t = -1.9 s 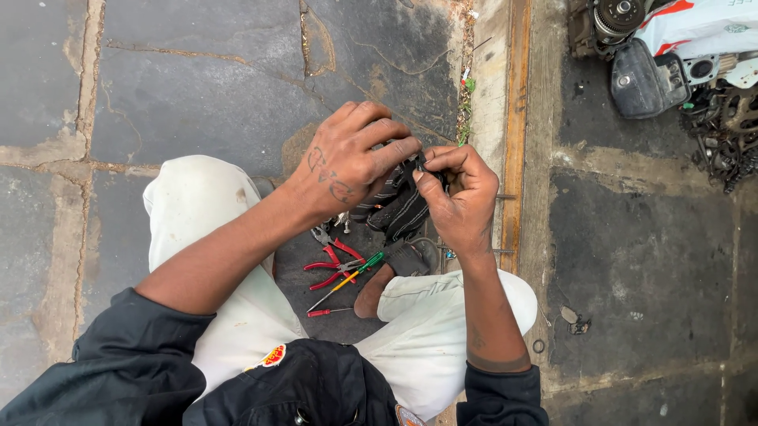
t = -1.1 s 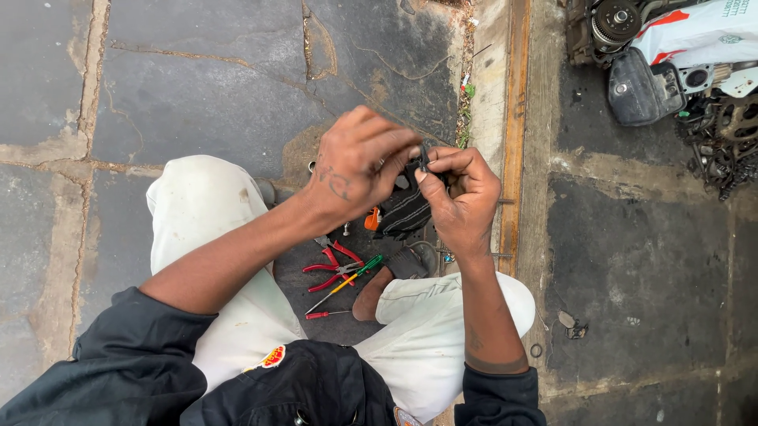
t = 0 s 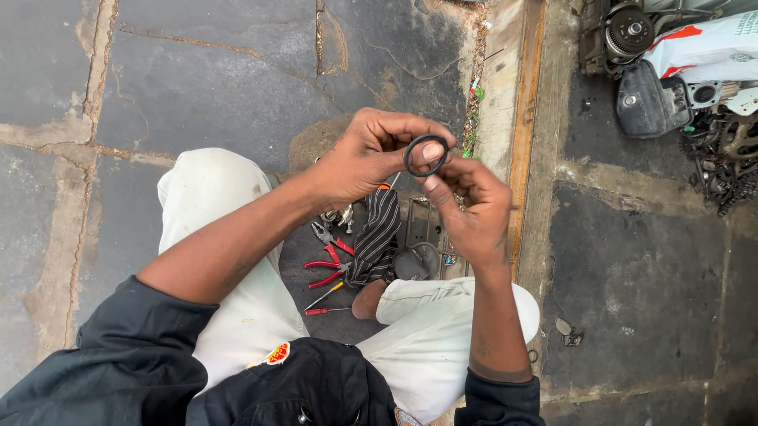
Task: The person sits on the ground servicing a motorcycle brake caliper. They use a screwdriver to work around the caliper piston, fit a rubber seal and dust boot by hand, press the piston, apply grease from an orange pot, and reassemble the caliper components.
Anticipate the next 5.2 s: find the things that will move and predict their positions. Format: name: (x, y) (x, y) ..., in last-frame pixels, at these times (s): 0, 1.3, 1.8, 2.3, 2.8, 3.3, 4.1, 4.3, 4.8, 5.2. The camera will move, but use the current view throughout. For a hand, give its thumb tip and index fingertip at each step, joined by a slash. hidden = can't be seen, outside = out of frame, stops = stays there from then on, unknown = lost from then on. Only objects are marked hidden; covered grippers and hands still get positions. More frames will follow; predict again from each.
black rubber seal ring: (426, 155) (324, 185) (298, 153) (290, 153) stops
black striped cloth: (375, 234) (375, 234) (375, 234) (361, 200) (367, 222) (364, 253) (372, 250) stops
orange oil can: (384, 187) (384, 187) (384, 187) (384, 187) (384, 187) (384, 187) (386, 175) (402, 159) (404, 141) (404, 146)
left hand: (433, 153)/(449, 143) (404, 125)/(395, 104) (318, 27)/(308, 16) (325, 76)/(322, 70) (373, 212)/(369, 201) (357, 271)/(357, 266) (383, 196)/(381, 185) (363, 195)/(362, 187) (333, 187)/(320, 186) (336, 190)/(313, 202)
right hand: (423, 183)/(429, 167) (324, 182)/(331, 179) (297, 161)/(305, 159) (329, 169)/(344, 165) (384, 209)/(393, 207) (365, 258)/(364, 256) (401, 176)/(401, 177) (418, 157)/(420, 153) (418, 155)/(414, 149) (420, 148)/(407, 157)

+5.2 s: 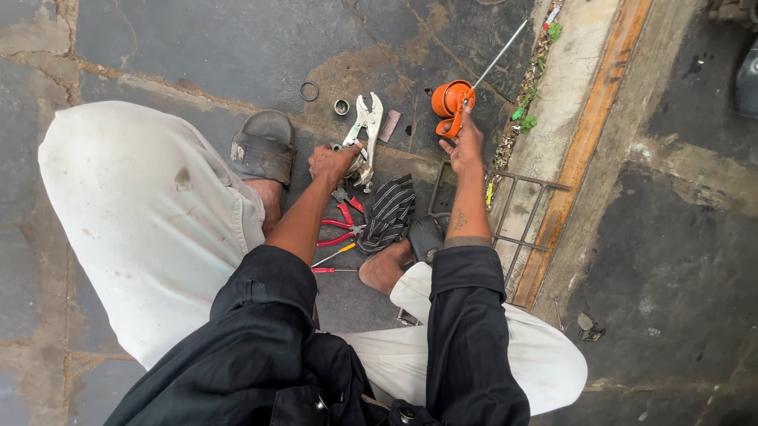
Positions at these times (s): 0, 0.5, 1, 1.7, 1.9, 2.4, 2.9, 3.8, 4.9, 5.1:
orange oil can: (452, 102) (442, 128) (595, 122) (446, 289) (436, 280) (429, 262) (427, 257) (414, 251) (407, 248) (407, 246)
metal brake caliper: (354, 166) (358, 180) (404, 150) (410, 66) (414, 60) (423, 53) (427, 60) (432, 66) (434, 71) (435, 72)
left hand: (359, 147)/(331, 152) (376, 172)/(348, 155) (422, 120)/(409, 124) outside outside outside outside outside outside outside
right hand: (472, 107)/(453, 113) (468, 117)/(452, 125) (660, 112)/(625, 125) (544, 258)/(501, 258) (517, 250)/(476, 248) (502, 234)/(455, 233) (486, 232)/(446, 233) (470, 234)/(440, 244) (463, 234)/(435, 254) (461, 234)/(432, 252)

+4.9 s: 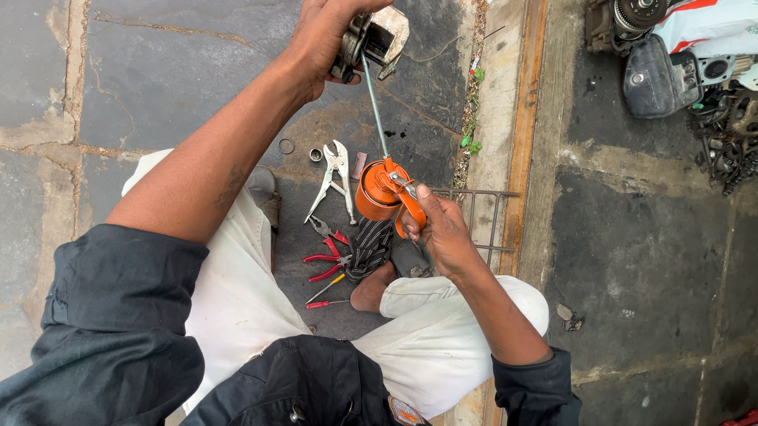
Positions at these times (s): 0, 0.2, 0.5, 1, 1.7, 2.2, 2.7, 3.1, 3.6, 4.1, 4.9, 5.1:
orange oil can: (384, 191) (383, 190) (386, 190) (383, 191) (388, 168) (395, 182) (384, 181) stops
metal brake caliper: (371, 43) (371, 42) (373, 44) (372, 31) (387, 28) (442, 97) (440, 87) (426, 102) (432, 111) (427, 106) (418, 107) (412, 120)
left hand: (377, 11)/(375, 30) (379, 12)/(375, 28) (385, 12)/(376, 27) outside/(371, 14) outside/(405, 18) (443, 56)/(437, 79) (442, 73)/(430, 69) (436, 80)/(431, 91) (440, 94)/(430, 100) (427, 81)/(426, 96) (437, 59)/(430, 111) (446, 75)/(423, 131)
right hand: (425, 188)/(409, 217) (423, 188)/(407, 216) (424, 188)/(403, 208) (429, 189)/(406, 203) (412, 172)/(405, 172) (409, 183)/(399, 184) (400, 179)/(408, 167) (395, 182)/(426, 127) (395, 173)/(422, 156) (385, 179)/(412, 117) (400, 164)/(414, 119) (397, 175)/(412, 123)

